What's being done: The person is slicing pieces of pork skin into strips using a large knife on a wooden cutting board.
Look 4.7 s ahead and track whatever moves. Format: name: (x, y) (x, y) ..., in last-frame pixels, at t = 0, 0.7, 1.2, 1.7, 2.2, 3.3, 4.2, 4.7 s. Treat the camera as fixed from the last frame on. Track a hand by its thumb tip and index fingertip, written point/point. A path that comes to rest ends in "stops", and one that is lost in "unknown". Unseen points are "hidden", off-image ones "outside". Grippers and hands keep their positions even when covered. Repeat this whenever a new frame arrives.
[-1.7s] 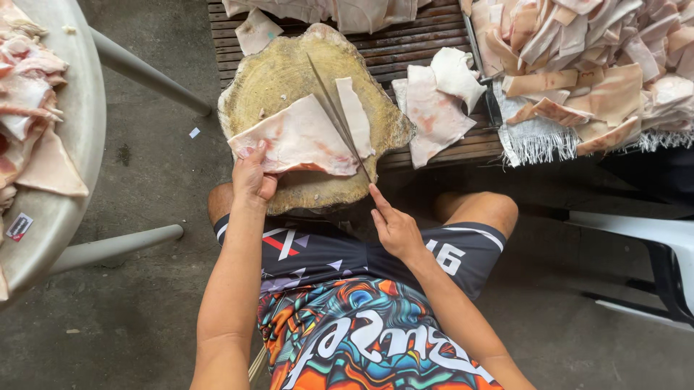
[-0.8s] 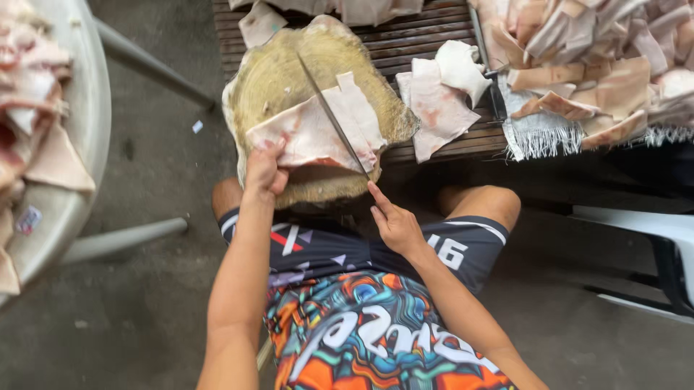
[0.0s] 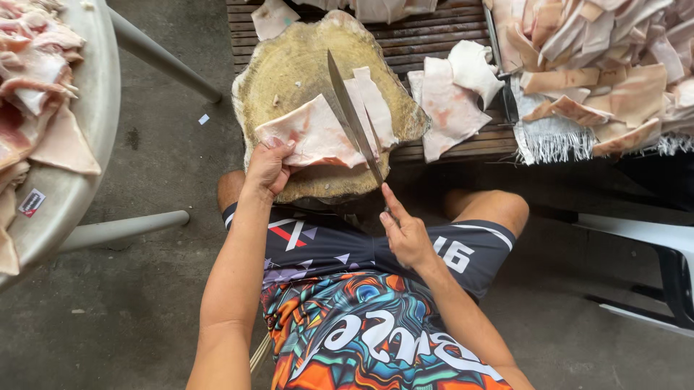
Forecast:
large knife: (356, 128) (339, 145) (345, 161) (348, 139) (335, 127) (361, 118) (389, 105) (350, 122)
wide pale pork skin sheet: (309, 136) (313, 149) (296, 148) (321, 153) (328, 153) (326, 159) (333, 148) (320, 163)
left hand: (292, 147)/(295, 136) (285, 146)/(283, 134) (273, 126)/(277, 122) (298, 129)/(305, 119) (309, 169)/(300, 159) (310, 176)/(303, 163) (305, 173)/(306, 171) (304, 172)/(304, 172)
right hand: (383, 221)/(386, 190) (369, 221)/(368, 191) (386, 244)/(384, 209) (382, 206)/(384, 173) (374, 219)/(374, 190) (388, 214)/(391, 182) (397, 253)/(425, 242) (382, 210)/(384, 180)

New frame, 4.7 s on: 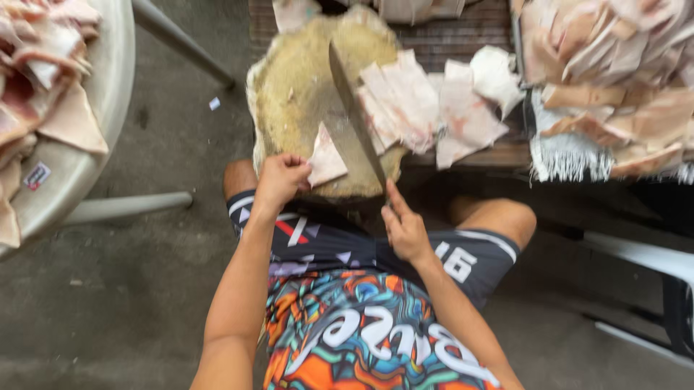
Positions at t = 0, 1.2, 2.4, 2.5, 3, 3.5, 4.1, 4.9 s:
large knife: (358, 121) (331, 143) (314, 123) (308, 119) (336, 154) (316, 142) (294, 137) (377, 120)
wide pale pork skin sheet: (325, 160) (330, 158) (324, 164) (324, 164) (321, 166) (312, 173) (311, 175) hidden
left hand: (309, 168)/(309, 168) (320, 159)/(317, 154) (271, 166)/(274, 163) (263, 169)/(267, 168) (310, 163)/(303, 155) (301, 174)/(296, 165) (275, 174)/(280, 170) (300, 131)/(300, 124)
right hand: (385, 212)/(389, 182) (372, 224)/(372, 191) (383, 252)/(389, 226) (382, 249)/(389, 226) (378, 230)/(376, 199) (366, 236)/(364, 204) (353, 243)/(350, 213) (390, 227)/(401, 195)

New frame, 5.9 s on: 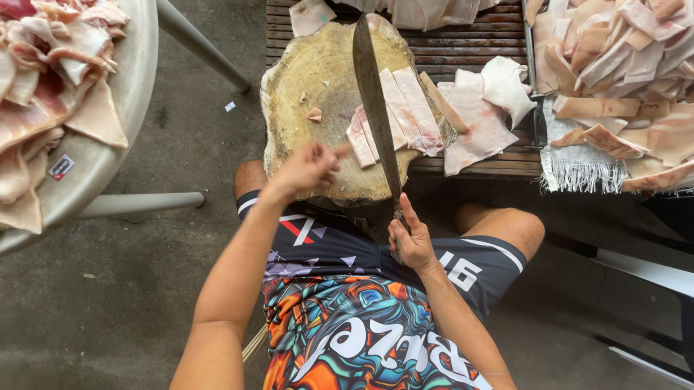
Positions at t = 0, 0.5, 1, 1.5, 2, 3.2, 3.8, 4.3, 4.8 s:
large knife: (380, 125) (362, 126) (354, 132) (315, 142) (311, 126) (291, 134) (340, 119) (384, 117) (381, 116)
short pork skin strip: (336, 153) (304, 130) (325, 169) (328, 174) (324, 173) (324, 178) (334, 169) hidden hidden
left hand: (328, 153)/(324, 154) (305, 134)/(304, 126) (330, 176)/(324, 151) (318, 188)/(313, 173) (322, 185)/(316, 184) (310, 185)/(306, 184) (344, 173)/(328, 156) (291, 100)/(275, 93) (324, 121)/(312, 119)
right hand: (393, 224)/(403, 193) (389, 230)/(394, 200) (385, 230)/(389, 199) (360, 233)/(358, 205) (371, 249)/(373, 222) (360, 254)/(362, 227) (376, 227)/(376, 196) (396, 222)/(406, 190) (393, 219)/(403, 187)

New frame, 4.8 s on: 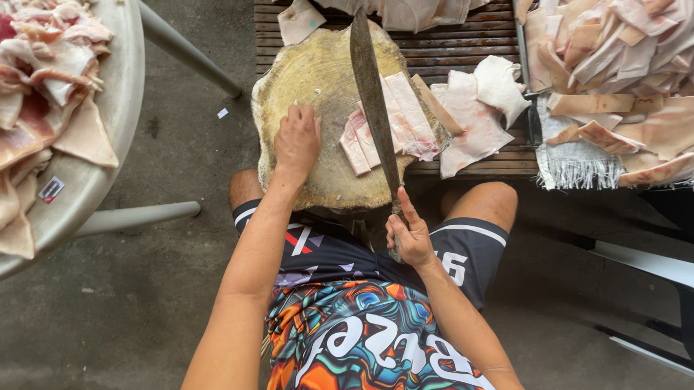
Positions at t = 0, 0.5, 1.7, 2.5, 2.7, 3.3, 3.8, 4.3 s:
large knife: (376, 117) (395, 117) (686, 20) (512, 36) (500, 50) (491, 33) outside (589, 36)
bunch of pale pork skin strips: (390, 124) (390, 124) (390, 124) (386, 99) (381, 103) (410, 74) hidden hidden
red-stained pork skin sheet: (473, 127) (473, 127) (473, 127) (473, 127) (473, 127) (473, 127) (473, 127) (479, 84)
white jagged pork skin piece: (501, 87) (501, 87) (501, 87) (501, 87) (501, 87) (501, 87) (501, 87) (469, 42)
left hand: (319, 123)/(307, 122) (319, 118)/(327, 128) outside (423, 95)/(356, 80) (409, 107)/(355, 86) (432, 76)/(409, 57) (502, 93)/(525, 56) (469, 39)/(470, 39)
right hand: (392, 221)/(402, 188) (406, 218)/(416, 185) (624, 114)/(676, 87) (500, 117)/(525, 86) (494, 133)/(512, 106) (493, 135)/(519, 97) (638, 96)/(690, 77) (558, 121)/(591, 95)

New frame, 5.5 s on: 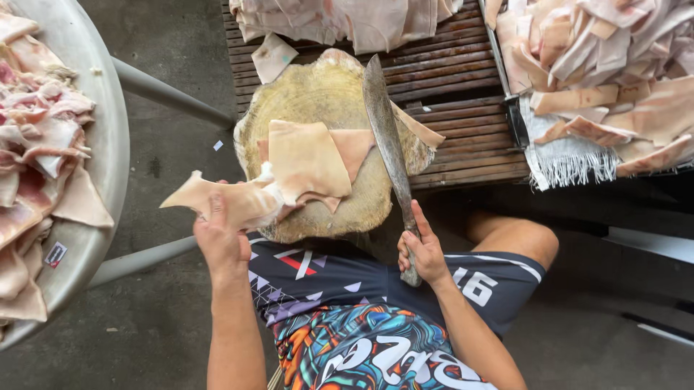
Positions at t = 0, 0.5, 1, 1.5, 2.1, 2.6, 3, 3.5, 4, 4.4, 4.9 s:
large knife: (390, 152) (454, 139) (418, 146) (390, 155) (378, 153) (382, 155) (382, 152) (379, 150) (340, 164) stops
red-stained pork skin sheet: (343, 158) (343, 158) (322, 173) (295, 209) (323, 181) (322, 184) (322, 184) (333, 183) (317, 194) (317, 190) (320, 188)
white jagged pork skin piece: (228, 200) (354, 41) (394, 65) stops
tan pork skin piece: (307, 158) (371, 89) (441, 79) stops
left hand: (217, 189)/(223, 178) (311, 22)/(321, 17) (291, 166)/(258, 149) (274, 185)/(272, 168) (288, 183)/(257, 176) (363, 219)/(355, 198) (331, 228)/(322, 222) (285, 187)/(271, 189) (283, 196)/(276, 178) (285, 192)/(282, 184) (283, 193)/(281, 187)
right hand: (407, 238)/(417, 203) (443, 232)/(463, 200) (424, 232)/(437, 196) (411, 227)/(415, 193) (406, 221)/(408, 189) (407, 217)/(409, 187) (407, 216)/(409, 184) (396, 232)/(400, 198) (380, 250)/(376, 221) (377, 249)/(374, 221) (388, 266)/(384, 247)

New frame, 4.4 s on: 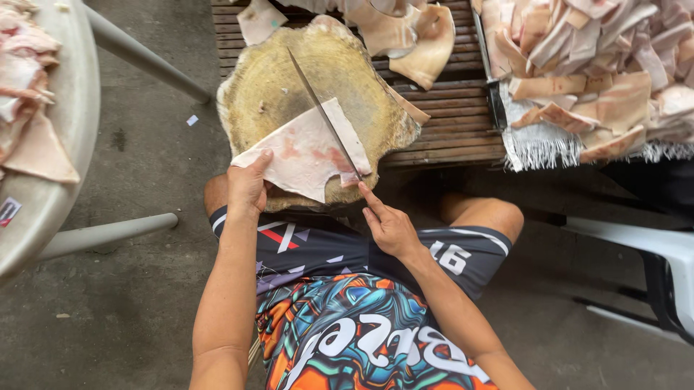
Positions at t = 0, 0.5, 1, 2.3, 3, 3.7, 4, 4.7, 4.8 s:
large knife: (331, 125) (334, 112) (327, 122) (323, 121) (310, 121) (345, 137) (311, 121) (322, 138) (328, 126)
red-stained pork skin sheet: (304, 154) (307, 153) (306, 155) (293, 156) (297, 155) (293, 160) (304, 154) (302, 169) (300, 158)
left hand: (270, 154)/(267, 147) (268, 155)/(265, 151) (268, 156)/(266, 149) (275, 155)/(270, 144) (266, 154)/(263, 147) (284, 145)/(276, 140) (284, 175)/(274, 161) (279, 171)/(278, 166) (277, 163)/(279, 158)
right hand: (365, 213)/(363, 183) (378, 223)/(378, 198) (373, 220)/(370, 191) (367, 214)/(365, 184) (355, 232)/(354, 206) (376, 207)/(376, 175) (370, 234)/(367, 199) (368, 215)/(365, 186) (367, 208)/(367, 177)

